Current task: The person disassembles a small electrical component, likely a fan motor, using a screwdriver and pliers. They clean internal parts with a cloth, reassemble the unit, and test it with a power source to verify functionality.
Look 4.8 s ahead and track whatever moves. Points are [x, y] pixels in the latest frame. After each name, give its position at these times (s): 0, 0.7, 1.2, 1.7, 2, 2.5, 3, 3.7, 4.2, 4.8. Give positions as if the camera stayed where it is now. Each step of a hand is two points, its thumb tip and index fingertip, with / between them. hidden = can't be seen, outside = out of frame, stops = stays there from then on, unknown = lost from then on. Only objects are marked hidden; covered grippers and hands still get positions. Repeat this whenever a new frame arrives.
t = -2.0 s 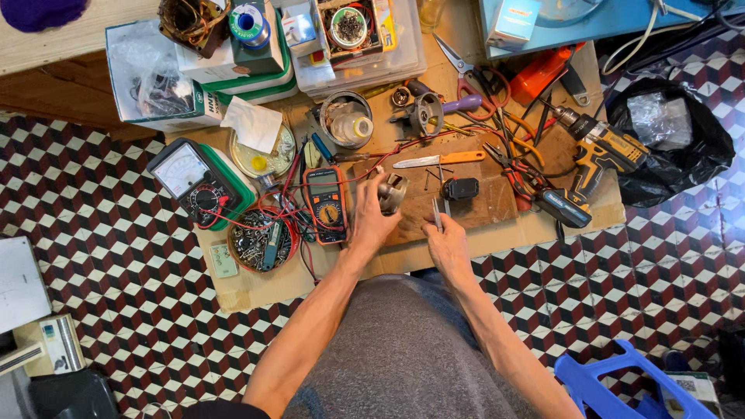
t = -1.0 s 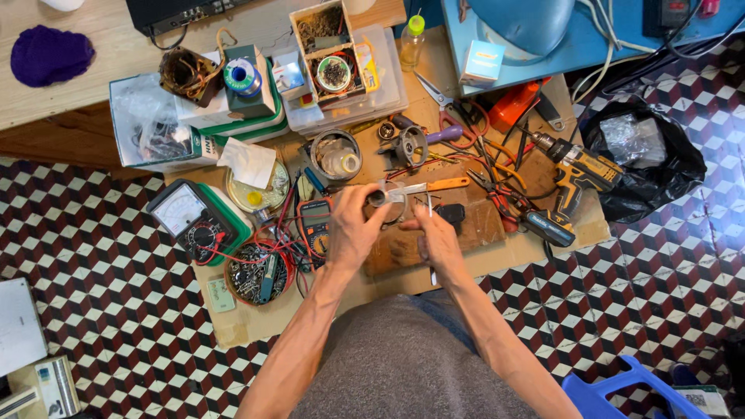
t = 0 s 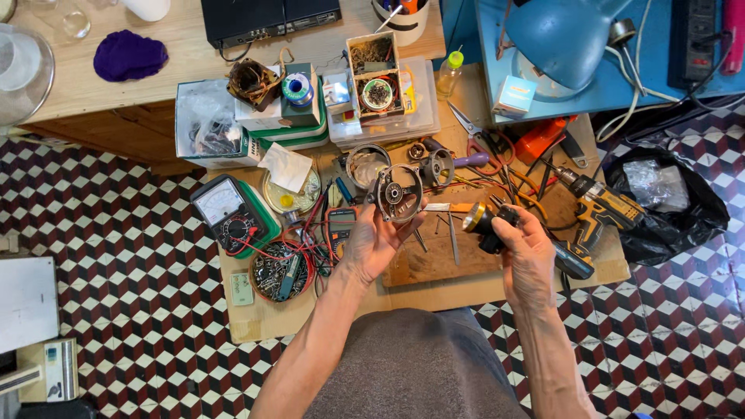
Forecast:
metal motor end housing with tube hub: [397, 193] [423, 206] [428, 212] [426, 213] [424, 212] [423, 210] [424, 212] [430, 209] stops
black headlamp flashlight: [489, 225] [469, 211] [447, 221] [446, 222] [445, 223] [441, 223] [442, 225] [450, 217] stops
left hand: [378, 189]/[402, 185] [409, 208]/[404, 188] [433, 226]/[421, 198] [432, 226]/[418, 198] [431, 224]/[416, 196] [430, 222]/[412, 196] [432, 226]/[415, 197] [434, 231]/[422, 193] [433, 228]/[424, 191] [439, 234]/[432, 197]
right hand: [502, 222]/[504, 206] [494, 197]/[476, 200] [459, 201]/[445, 196] [460, 198]/[444, 197] [459, 198]/[445, 198] [457, 201]/[442, 202] [456, 202]/[441, 204] [466, 198]/[451, 200] stops

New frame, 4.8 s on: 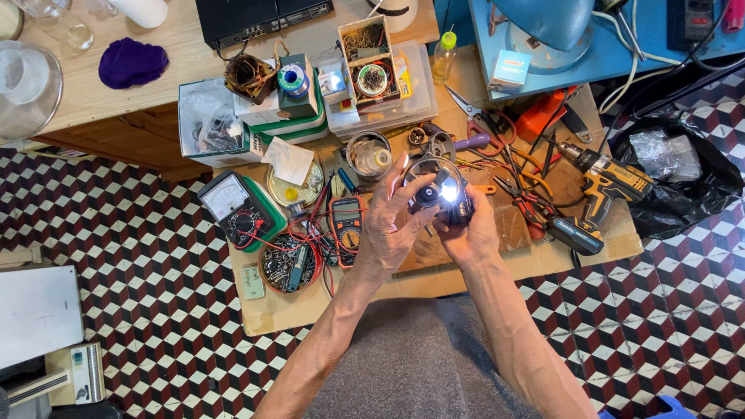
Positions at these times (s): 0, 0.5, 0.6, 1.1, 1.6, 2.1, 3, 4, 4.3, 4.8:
metal motor end housing with tube hub: [432, 191] [427, 201] [427, 202] [426, 196] [425, 194] [424, 192] [368, 226] [418, 228] [419, 233] [426, 230]
black headlamp flashlight: [455, 204] [453, 211] [448, 214] [441, 220] [439, 220] [438, 216] [502, 226] [494, 214] [493, 214] [507, 216]
left hand: [438, 214]/[430, 178] [445, 218]/[417, 192] [449, 218]/[420, 188] [452, 209]/[428, 181] [450, 208]/[424, 182] [446, 203]/[420, 180] [358, 215]/[365, 225] [402, 211]/[397, 206] [409, 207]/[401, 201] [417, 203]/[416, 207]
right hand: [470, 184]/[453, 183] [465, 189]/[451, 187] [458, 188]/[442, 188] [451, 196]/[435, 195] [453, 198]/[436, 199] [452, 195]/[434, 197] [506, 216]/[509, 215] [508, 215]/[519, 190] [503, 207]/[502, 194] [433, 216]/[442, 208]

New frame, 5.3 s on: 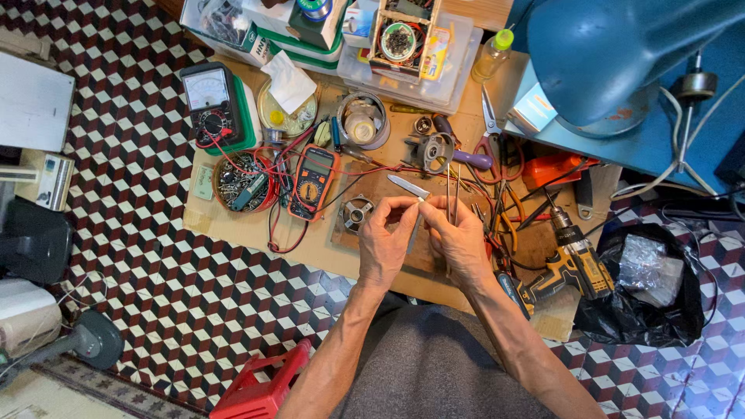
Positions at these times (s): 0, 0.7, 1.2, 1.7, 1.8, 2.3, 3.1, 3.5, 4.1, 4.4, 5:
metal tweezers: [453, 198] [490, 209] [489, 205] [500, 193] [501, 193] [496, 197] [503, 195] [504, 195] [487, 196] [480, 202] [491, 204]
small wad of white tissue: [420, 200] [446, 206] [452, 206] [458, 209] [459, 209] [453, 204] [459, 205] [460, 205] [442, 209] stops
left hand: [413, 208]/[412, 203] [433, 207]/[436, 201] [447, 215]/[449, 206] [446, 211]/[454, 210] [445, 212]/[451, 210] [440, 208]/[442, 208] [438, 213]/[440, 205] [448, 219]/[443, 209] [425, 203]/[426, 201] [425, 203]/[426, 197] [433, 213]/[432, 200]
right hand: [432, 206]/[429, 209] [460, 213]/[455, 212] [459, 208]/[460, 205] [478, 202]/[469, 204] [480, 205]/[470, 204] [467, 205]/[464, 211] [475, 205]/[470, 206] [476, 205]/[473, 207] [458, 212]/[460, 191] [455, 216]/[455, 201] [461, 217]/[464, 211]

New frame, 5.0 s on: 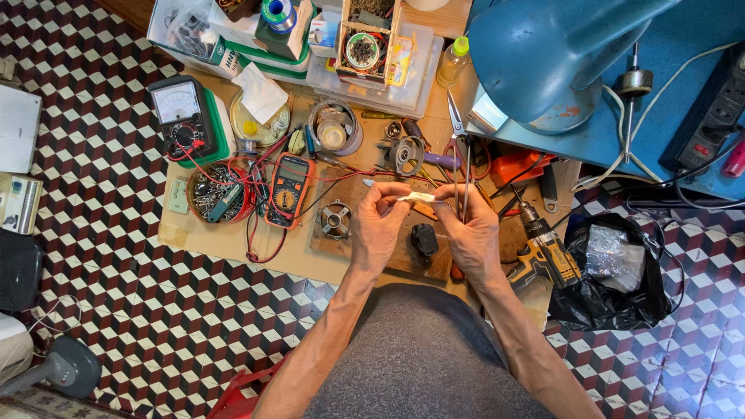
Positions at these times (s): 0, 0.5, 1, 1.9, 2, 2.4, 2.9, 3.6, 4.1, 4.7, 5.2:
metal tweezers: [461, 190] [442, 214] [447, 210] [434, 209] [433, 209] [419, 212] [386, 194] [358, 143] [376, 135] [370, 135] [354, 130]
small wad of white tissue: [418, 198] [429, 191] [421, 187] [412, 186] [412, 186] [404, 192] [369, 175] hidden hidden hidden [338, 118]
small clear open plastic bottle: [332, 133] [332, 133] [332, 133] [332, 133] [332, 133] [332, 133] [332, 133] [334, 136] [353, 131] [350, 128] [335, 126]
left hand: [408, 202]/[407, 190] [412, 197]/[419, 194] [405, 193]/[414, 189] [399, 191]/[409, 189] [398, 191]/[407, 189] [385, 194]/[403, 186] [360, 176]/[375, 172] [343, 161]/[320, 119] [351, 145]/[347, 112] [349, 144]/[341, 107] [345, 143]/[332, 110]
right hand: [434, 204]/[437, 199] [430, 212]/[434, 195] [443, 220]/[445, 197] [438, 222]/[439, 208] [437, 223]/[438, 211] [430, 224]/[428, 230] [395, 207]/[396, 213] [358, 152]/[371, 154] [373, 140]/[385, 149] [366, 138]/[379, 144] [359, 140]/[372, 145]

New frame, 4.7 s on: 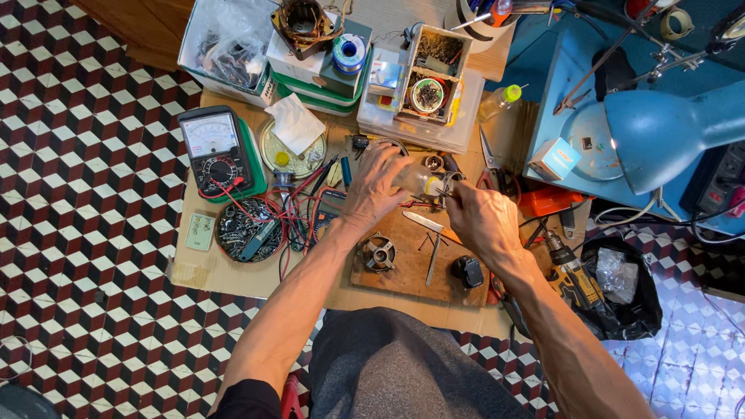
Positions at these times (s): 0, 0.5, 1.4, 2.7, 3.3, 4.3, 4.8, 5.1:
metal tweezers: [449, 193] [439, 190] [481, 208] [458, 204] [462, 219] [489, 224] [483, 223] [479, 222]
small wad of white tissue: hidden [421, 177] [466, 190] [444, 193] [449, 206] [477, 214] hidden hidden
small clear open plastic bottle: [419, 180] [398, 175] [396, 176] [394, 169] stops
round gray spoked motor end cover: [448, 194] [448, 194] [448, 194] [437, 194] [453, 202] [480, 212] stops
left hand: [409, 193]/[410, 159] [401, 190]/[393, 158] [399, 193]/[391, 161] [429, 205]/[412, 189] [437, 218]/[433, 212] [471, 220]/[461, 209] [465, 214]/[454, 207] [465, 217]/[454, 212]
right hand: [448, 198]/[457, 202] [449, 203]/[455, 206] [492, 223]/[490, 235] [462, 210]/[465, 213] [470, 227]/[476, 234] [498, 231]/[491, 226] [502, 236]/[497, 222] [493, 227]/[486, 218]

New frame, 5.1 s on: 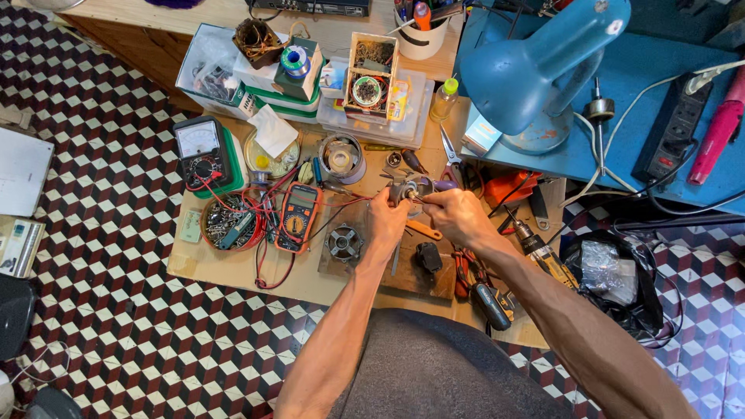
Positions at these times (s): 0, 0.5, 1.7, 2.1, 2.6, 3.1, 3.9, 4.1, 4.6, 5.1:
metal tweezers: [418, 203] hidden hidden hidden hidden hidden [431, 199] [441, 206] [417, 210] [416, 209]
small wad of white tissue: hidden hidden hidden hidden hidden hidden [424, 194] [432, 194] [408, 205] [407, 203]
round gray spoked motor end cover: [413, 190] [412, 190] [406, 193] [402, 192] [405, 194] [397, 198] [397, 190] [397, 188] [406, 198] [405, 198]
right hand: [430, 205]/[427, 200] [436, 207]/[436, 202] [428, 211]/[428, 202] [421, 210]/[423, 205] [414, 206]/[418, 220] [412, 211]/[411, 208] [438, 203]/[433, 215] [443, 204]/[437, 214] [424, 207]/[423, 214] [419, 209]/[424, 213]

